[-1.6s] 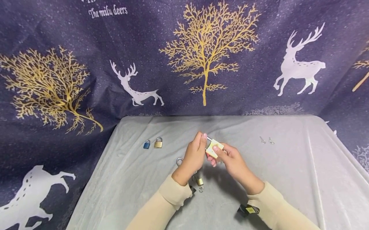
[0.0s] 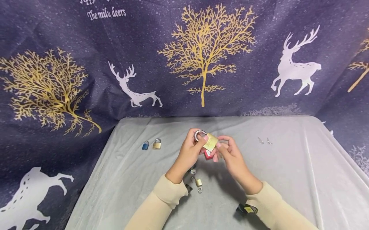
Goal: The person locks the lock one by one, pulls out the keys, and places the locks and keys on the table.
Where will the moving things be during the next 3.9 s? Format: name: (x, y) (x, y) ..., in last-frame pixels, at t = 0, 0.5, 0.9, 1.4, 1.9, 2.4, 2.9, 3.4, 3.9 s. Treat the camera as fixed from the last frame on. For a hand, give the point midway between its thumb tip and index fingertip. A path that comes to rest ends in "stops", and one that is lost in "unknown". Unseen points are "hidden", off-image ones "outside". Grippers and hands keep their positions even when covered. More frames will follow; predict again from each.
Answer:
large brass padlock: (209, 142) (210, 141) (210, 141) (207, 140) (206, 138) (203, 137) (195, 137) (178, 136) (162, 138)
bunch of silver keys: hidden (219, 147) (219, 148) (218, 148) (218, 147) (219, 143) (220, 143) (233, 141) (243, 134)
left hand: (205, 135) (207, 135) (207, 136) (204, 134) (202, 133) (200, 131) (193, 133) (176, 131) (159, 131)
right hand: (217, 142) (217, 145) (217, 146) (216, 145) (216, 143) (218, 141) (220, 143) (231, 138) (243, 134)

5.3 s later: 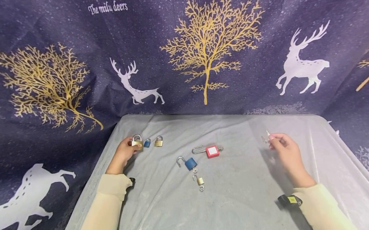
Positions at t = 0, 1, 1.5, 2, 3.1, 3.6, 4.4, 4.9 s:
bunch of silver keys: (269, 136) (278, 135) (279, 137) (278, 139) (278, 139) (280, 141) hidden hidden
large blue padlock: (191, 164) (191, 164) (191, 164) (191, 164) (191, 164) (191, 164) (191, 163) (191, 156)
left hand: (136, 142) (134, 145) (141, 139) (163, 148) (189, 163) (190, 164) (189, 163) (190, 156)
right hand: (269, 138) (280, 134) (281, 136) (280, 137) (280, 137) (284, 132) (276, 128) (264, 130)

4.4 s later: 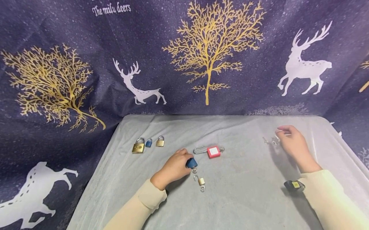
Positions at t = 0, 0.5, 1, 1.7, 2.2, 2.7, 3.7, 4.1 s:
large blue padlock: (192, 163) (192, 156) (197, 150) (208, 149) (211, 147) (212, 146) stops
silver key on a ring: (195, 171) (194, 165) (199, 157) (210, 157) (214, 156) (215, 154) hidden hidden
left hand: (190, 163) (191, 156) (197, 150) (208, 149) (212, 147) (200, 133) (206, 136) (206, 139)
right hand: (278, 129) (266, 131) (247, 135) (217, 146) (212, 149) stops

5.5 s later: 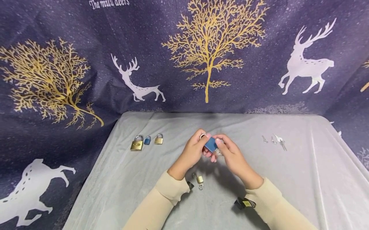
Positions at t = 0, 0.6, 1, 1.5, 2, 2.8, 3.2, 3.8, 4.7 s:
large blue padlock: (211, 144) (207, 139) (209, 139) (209, 139) (208, 138) (204, 136) (199, 134) (181, 139) (151, 151)
silver key on a ring: (217, 152) (215, 144) (215, 144) (215, 143) (214, 143) (214, 142) (217, 139) (228, 135) (242, 137)
left hand: (209, 138) (204, 133) (206, 135) (205, 135) (204, 134) (201, 132) (196, 131) (179, 136) (151, 147)
right hand: (213, 140) (214, 143) (215, 143) (214, 143) (214, 143) (213, 141) (217, 138) (228, 136) (243, 139)

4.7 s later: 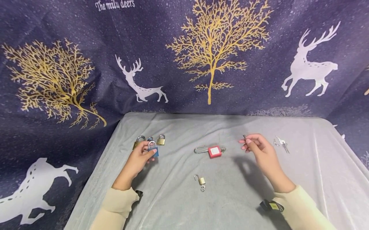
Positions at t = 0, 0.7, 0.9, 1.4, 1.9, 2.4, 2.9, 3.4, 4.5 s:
large blue padlock: (153, 151) (140, 163) (139, 164) (138, 164) (139, 161) (138, 163) stops
silver key on a ring: (245, 139) (256, 140) (260, 138) (270, 137) (273, 141) (271, 146) (268, 151) (268, 152) hidden
left hand: (153, 148) (139, 161) (138, 162) (136, 163) (141, 159) (159, 159) (174, 159) (190, 169) (194, 176)
right hand: (246, 140) (258, 141) (262, 140) (271, 138) (275, 143) (274, 148) (271, 154) (272, 155) (265, 148)

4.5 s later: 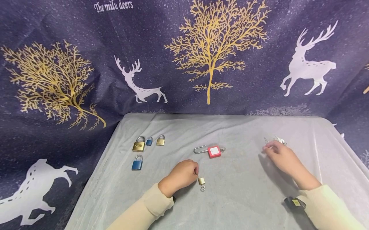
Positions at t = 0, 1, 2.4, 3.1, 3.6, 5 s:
small brass padlock with key: (201, 181) (203, 178) (213, 145) (214, 144) (215, 145) (212, 143)
left hand: (194, 176) (198, 173) (206, 144) (209, 145) (210, 145) (208, 142)
right hand: (265, 148) (247, 146) (212, 148) (214, 149) (214, 150) (216, 146)

